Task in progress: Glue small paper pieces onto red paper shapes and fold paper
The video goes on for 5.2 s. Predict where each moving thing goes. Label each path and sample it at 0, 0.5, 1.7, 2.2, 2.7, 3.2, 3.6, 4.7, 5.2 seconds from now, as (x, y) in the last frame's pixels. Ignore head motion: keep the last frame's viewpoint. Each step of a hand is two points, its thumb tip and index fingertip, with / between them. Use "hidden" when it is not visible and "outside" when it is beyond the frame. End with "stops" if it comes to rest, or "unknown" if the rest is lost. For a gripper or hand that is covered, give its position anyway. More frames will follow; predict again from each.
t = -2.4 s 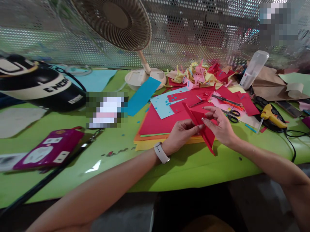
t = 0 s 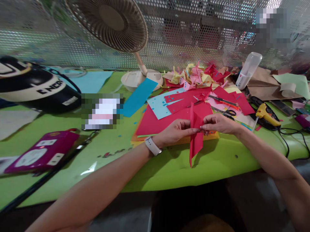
red folded origami paper: (195, 134) (195, 135) (194, 129) (192, 123) stops
left hand: (200, 132)/(201, 131) (200, 132)/(200, 133) (195, 130)/(194, 130) (195, 122)/(189, 126) (194, 119)/(191, 125) (195, 121)/(190, 126) (195, 121)/(191, 127) (197, 124)/(191, 129) (196, 124)/(192, 128)
right hand: (200, 130)/(203, 131) (198, 130)/(203, 131) (196, 125)/(205, 128) (196, 122)/(201, 124) (200, 121)/(195, 119) (203, 126)/(197, 125) (203, 127)/(196, 128) (197, 125)/(202, 130) (199, 126)/(202, 130)

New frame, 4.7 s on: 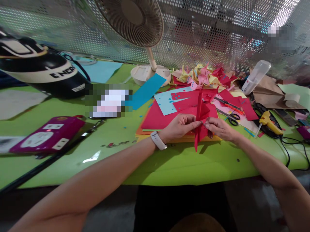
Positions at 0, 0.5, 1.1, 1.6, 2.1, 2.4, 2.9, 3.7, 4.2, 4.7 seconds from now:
red folded origami paper: (200, 121) (198, 121) (194, 112) (194, 113) (195, 113) stops
left hand: (204, 124)/(196, 128) (202, 124)/(197, 128) (200, 118)/(196, 122) (200, 116)/(196, 119) (201, 117)/(198, 120) (201, 116)/(199, 119) (201, 116)/(200, 118) (201, 117)/(202, 117) (203, 122)/(205, 119) (203, 121)/(205, 119)
right hand: (203, 125)/(207, 131) (204, 127)/(206, 131) (211, 122)/(208, 125) (203, 132)/(193, 130) (201, 133)/(196, 132) (201, 129)/(200, 128) (201, 125)/(200, 128) (203, 123)/(204, 128) (204, 123)/(207, 129) (204, 124)/(207, 129)

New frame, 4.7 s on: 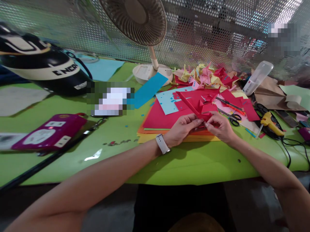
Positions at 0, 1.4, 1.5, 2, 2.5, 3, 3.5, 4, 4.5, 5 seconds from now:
red folded origami paper: (198, 111) (196, 112) (196, 111) (197, 111) (198, 109) (199, 110) (200, 110) (201, 108) (205, 120) (206, 127)
right hand: (205, 124)/(208, 129) (203, 122)/(201, 123) (203, 121)/(201, 122) (206, 119)/(203, 124) (207, 118)/(212, 124) (206, 118)/(212, 124) (207, 119)/(213, 126) (206, 119)/(211, 127) (212, 121)/(211, 120) (206, 127)/(209, 130)

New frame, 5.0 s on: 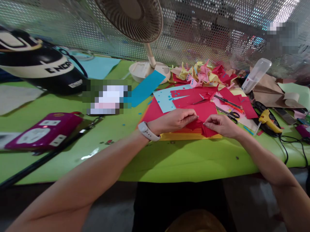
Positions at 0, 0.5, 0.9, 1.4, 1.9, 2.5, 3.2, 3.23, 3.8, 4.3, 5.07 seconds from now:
red folded origami paper: (204, 125) (206, 134) (210, 129) (210, 127) (210, 128) (210, 136) (209, 143) (209, 143) (208, 146) (209, 143) (205, 134)
left hand: (198, 118)/(191, 123) (202, 126)/(195, 130) (202, 122)/(200, 123) (201, 118)/(201, 120) (201, 116)/(200, 119) (203, 122)/(199, 126) (204, 130)/(201, 133) (204, 130)/(201, 133) (203, 133)/(201, 134) (205, 130)/(202, 133) (200, 118)/(196, 121)
right hand: (204, 125)/(207, 128) (200, 129)/(205, 132) (203, 123)/(205, 127) (204, 122)/(206, 127) (204, 119)/(207, 124) (206, 119)/(207, 122) (205, 124)/(201, 124) (206, 125)/(201, 125) (205, 127)/(202, 128) (203, 123)/(206, 127) (207, 117)/(209, 126)

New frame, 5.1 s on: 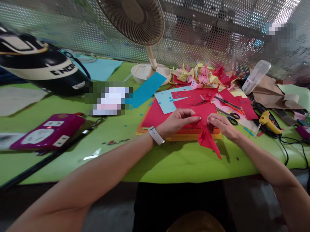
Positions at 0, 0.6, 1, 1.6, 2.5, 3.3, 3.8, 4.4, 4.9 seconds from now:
red folded origami paper: (206, 135) (196, 113) (196, 112) (195, 114) (197, 114) (197, 115) (197, 116) (194, 115) (193, 115)
left hand: (201, 120)/(197, 123) (201, 116)/(197, 118) (200, 116)/(197, 117) (202, 117)/(201, 117) (201, 115)/(203, 118) (203, 121)/(205, 120) (202, 122)/(202, 119) stops
right hand: (207, 119)/(209, 127) (201, 125)/(205, 129) (203, 132)/(198, 131) (205, 127)/(203, 127) (204, 118)/(211, 121) (203, 119)/(211, 122) (203, 120)/(211, 123) (202, 121)/(208, 124) (202, 123)/(203, 124)

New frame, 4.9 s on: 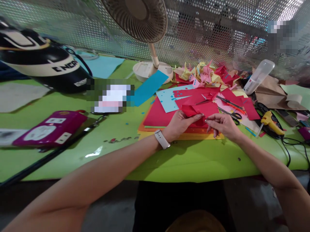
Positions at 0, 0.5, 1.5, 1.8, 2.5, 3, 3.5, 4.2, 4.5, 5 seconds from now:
red folded origami paper: (195, 115) (194, 114) (193, 112) (193, 112) (192, 112) (192, 112) (196, 114) (195, 136) (193, 134) (203, 116)
left hand: (204, 116)/(203, 117) (204, 113)/(202, 114) (202, 115)/(200, 114) (202, 114)/(200, 113) (203, 113)/(200, 113) (203, 111)/(200, 112) (202, 120)/(204, 114) (207, 131)/(206, 137) (206, 128)/(203, 133) (198, 111)/(199, 117)
right hand: (204, 122)/(205, 124) (202, 124)/(205, 121) (203, 123)/(207, 125) (204, 122)/(207, 125) (203, 121)/(209, 126) (202, 121)/(208, 128) (211, 115)/(214, 121) (206, 132)/(210, 133) (209, 132)/(208, 132) (213, 114)/(213, 112)

